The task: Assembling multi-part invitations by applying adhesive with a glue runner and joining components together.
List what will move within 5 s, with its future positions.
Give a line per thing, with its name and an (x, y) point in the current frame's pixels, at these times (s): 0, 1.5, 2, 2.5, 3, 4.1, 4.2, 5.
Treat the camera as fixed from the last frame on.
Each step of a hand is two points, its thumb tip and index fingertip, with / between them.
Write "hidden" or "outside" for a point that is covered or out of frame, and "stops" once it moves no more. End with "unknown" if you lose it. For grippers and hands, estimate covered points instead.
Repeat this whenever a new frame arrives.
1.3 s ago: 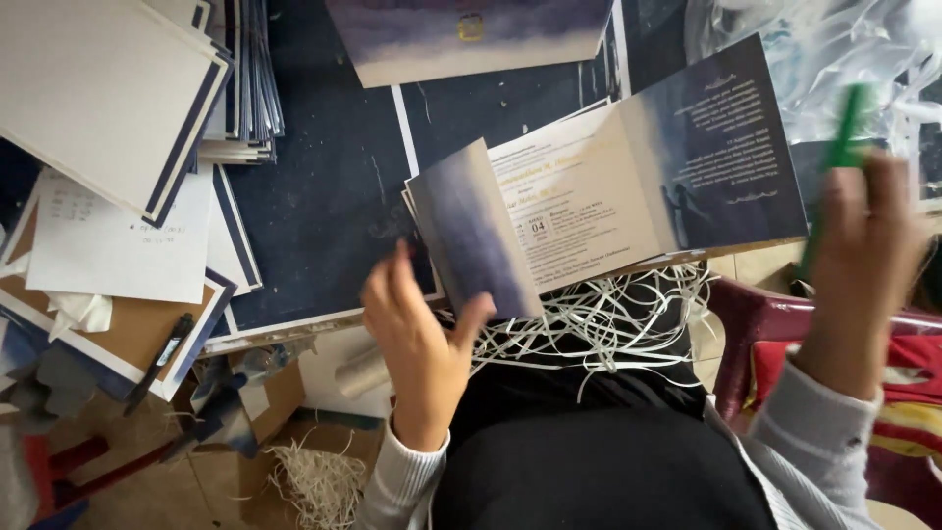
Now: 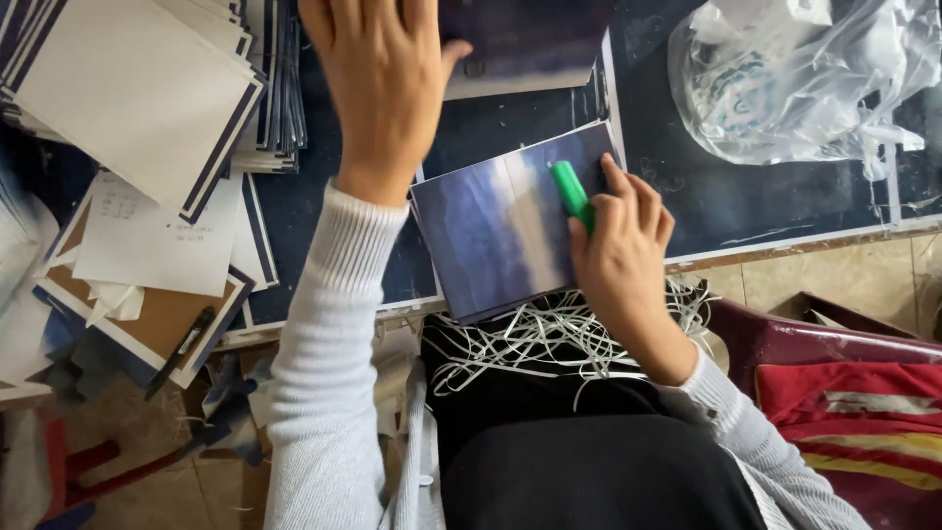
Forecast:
green plastic hand tool: (574, 196) (682, 217) (739, 222) (490, 308) (734, 235) (783, 310) (803, 307) (644, 182)
blue gatefold invitation with hard cover: (515, 224) (473, 16) stops
blue gatefold invitation card: (135, 96) (75, 117) (53, 113) (486, 136) (590, 276) (151, 335) (75, 312) (492, 267)
thin white tape backing strip: hidden hidden hidden hidden (583, 288) (466, 263) hidden hidden
left hand: (478, 48)/outside (74, 168)/(69, 168) (42, 173)/(82, 191) (485, 257)/(474, 265) (472, 293)/(491, 280) (54, 336)/outside outside (388, 358)/(425, 367)
right hand: (576, 222)/(596, 213) (655, 215)/(680, 202) (663, 199)/(689, 197) (510, 275)/(507, 267) (638, 291)/(657, 282) (750, 333)/(744, 315) (767, 335)/(763, 324) (615, 222)/(598, 212)

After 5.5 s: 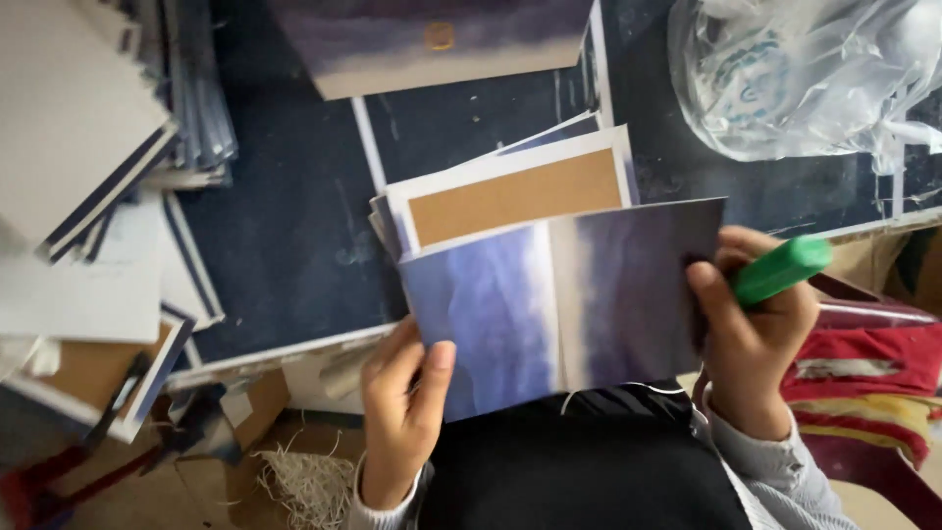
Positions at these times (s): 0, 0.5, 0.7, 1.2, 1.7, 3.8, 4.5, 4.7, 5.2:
green plastic hand tool: (777, 272) (645, 226) (640, 222) (633, 216) (629, 219) (636, 202) (646, 198) (644, 195) (627, 203)
blue gatefold invitation card: (559, 306) (517, 249) (516, 242) (511, 239) (510, 237) (538, 248) (516, 245) stops
left hand: (433, 350)/(428, 381) (407, 273)/(397, 289) (402, 260)/(398, 278) (396, 263)/(391, 277) (399, 254)/(400, 274) (471, 301)/(472, 325) (413, 262)/(403, 285) (410, 261)/(401, 284) (415, 264)/(406, 275)
right hand: (696, 264)/(723, 238) (626, 209)/(634, 168) (622, 206)/(631, 166) (619, 202)/(628, 166) (629, 206)/(624, 167) (614, 199)/(631, 184) (612, 192)/(629, 177) (609, 189)/(628, 177) (610, 196)/(613, 163)

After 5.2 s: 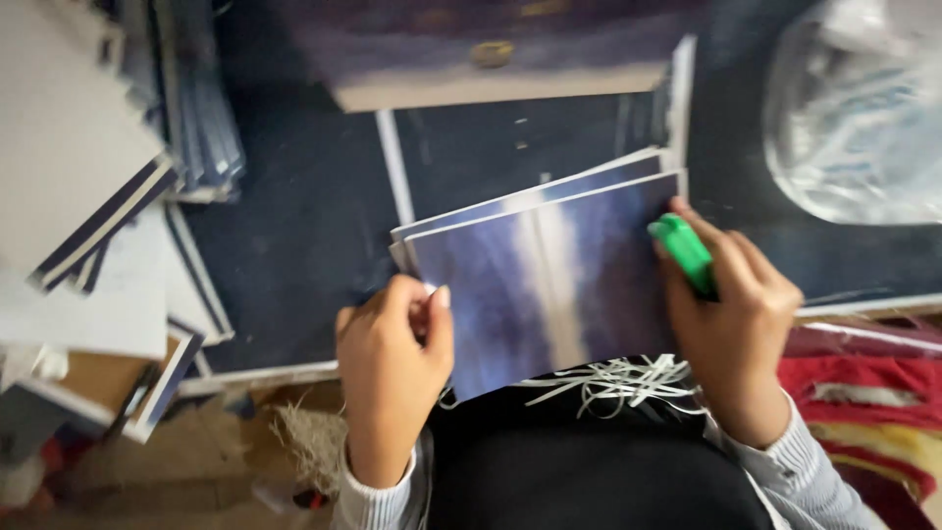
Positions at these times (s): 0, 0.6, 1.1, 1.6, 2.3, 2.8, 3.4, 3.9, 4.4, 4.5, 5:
green plastic hand tool: (686, 253) (676, 252) (788, 259) (746, 243) (677, 181) (542, 300) (519, 376) (621, 361) (641, 320) (617, 309) (672, 215)
blue gatefold invitation card: (549, 287) (551, 285) (551, 282) (546, 279) (546, 291) (545, 286) (551, 286) (554, 292) (584, 288) (587, 293) (587, 279)
left hand: (441, 296)/(431, 308) (444, 288)/(425, 314) (438, 286)/(417, 306) (433, 281)/(414, 309) (439, 288)/(411, 316) (486, 385)/(408, 359) (378, 405)/(359, 393) (539, 392)/(497, 306) (610, 369)/(608, 324) (620, 367)/(611, 325) (606, 407)/(597, 334)
right hand: (667, 241)/(678, 206) (668, 244)/(671, 205) (706, 279)/(711, 226) (683, 294)/(707, 269) (671, 190)/(638, 166) (528, 300)/(485, 300) (494, 382)/(425, 398) (630, 338)/(657, 302) (682, 354)/(691, 328) (625, 346)/(642, 293) (658, 246)/(698, 195)

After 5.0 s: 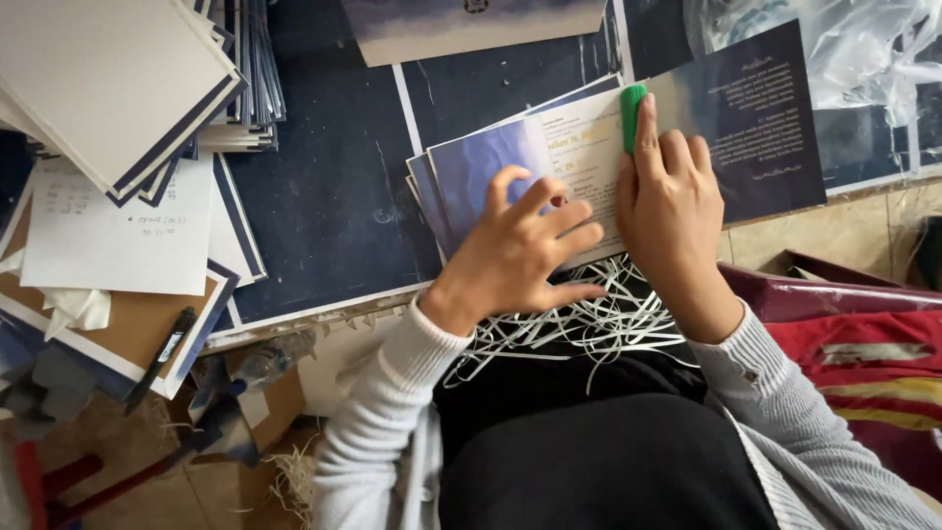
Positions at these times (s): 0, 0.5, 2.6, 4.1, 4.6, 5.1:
green plastic hand tool: (634, 121) (606, 107) (529, 213) (524, 295) (612, 310) (858, 215)
blue gatefold invitation card: (574, 184) (543, 194) (549, 187) outside stops
blue gatefold invitation card: (110, 77) (110, 77) (110, 77) (512, 62) (647, 163) (283, 215)
left hand: (607, 294)/(589, 230) (498, 295)/(444, 258) unknown
right hand: (629, 154)/(651, 96) (607, 146)/(607, 88) (554, 233)/(527, 186) (521, 257)/(522, 234) (537, 338)/(560, 329) (793, 233)/(809, 226)

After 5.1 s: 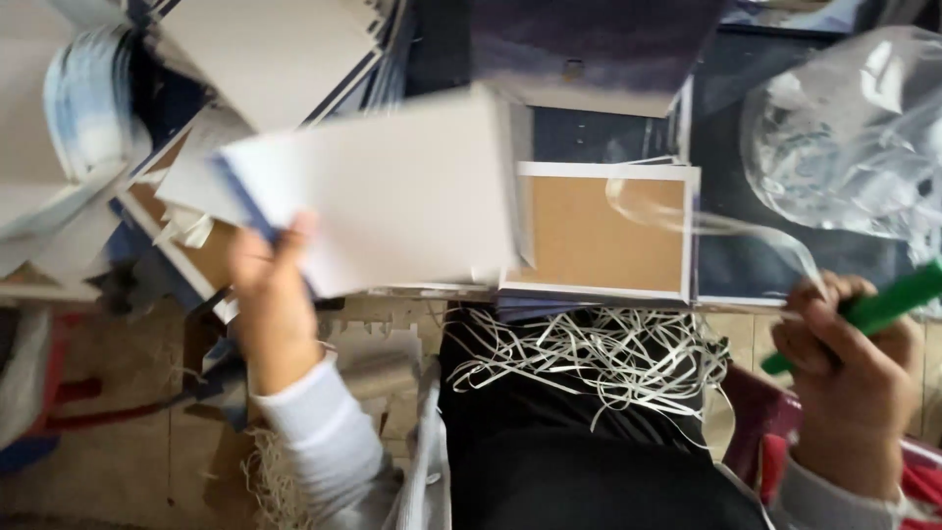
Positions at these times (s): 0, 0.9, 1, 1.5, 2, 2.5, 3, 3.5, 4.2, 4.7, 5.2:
green plastic hand tool: (868, 314) (703, 405) (741, 368) (696, 243) (794, 353) (807, 295) (693, 247) (685, 239) (695, 244) (696, 242) (680, 238)
blue gatefold invitation card: (380, 199) (381, 190) (429, 204) (551, 264) (734, 387) (629, 211) (606, 185) (604, 181) (587, 162) (582, 162) (598, 185)
left hand: (301, 216)/(293, 218) (296, 219)/(314, 258) (362, 229)/(342, 222) (462, 228)/(431, 150) (588, 278)/(591, 217) (496, 260)/(510, 271) (504, 239)/(488, 261) (500, 233)/(488, 255) (508, 215)/(494, 238) (508, 214)/(491, 238) (509, 223)/(494, 244)
right hand: (810, 318)/(824, 315) (675, 439)/(678, 410) (709, 398)/(713, 384) (646, 253)/(662, 215) (898, 385)/(876, 390) (729, 269)/(778, 229) (676, 232)/(693, 191) (672, 228)/(687, 189) (677, 233)/(689, 198) (677, 230)/(689, 194) (687, 245)/(685, 188)

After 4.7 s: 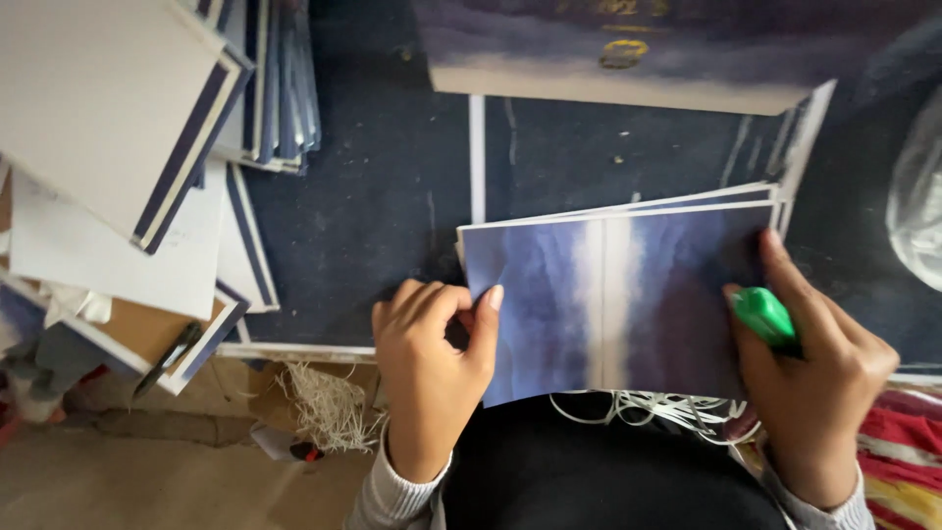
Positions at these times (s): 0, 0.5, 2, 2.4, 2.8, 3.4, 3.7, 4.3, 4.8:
green plastic hand tool: (765, 318) (743, 312) (850, 289) (734, 229) (620, 345) (460, 248) (530, 414) outside (767, 283)
blue gatefold invitation card: (608, 302) (602, 301) (589, 284) (599, 298) (597, 297) (611, 323) (601, 306) (665, 302) (651, 346)
left hand: (496, 290)/(473, 332) (499, 292)/(478, 329) (535, 341)/(464, 313) (533, 342)/(444, 330) (519, 384)/(467, 343) (518, 416)/(421, 364) (467, 371)/(436, 331) (605, 359)/(665, 367) (594, 497)/(575, 424)
right hand: (740, 286)/(770, 242) (750, 310)/(767, 241) (835, 328)/(878, 303) (758, 239)/(732, 217) (656, 336)/(588, 322) (498, 255)/(434, 245) (557, 417)/(528, 407) outside (739, 316)/(798, 274)

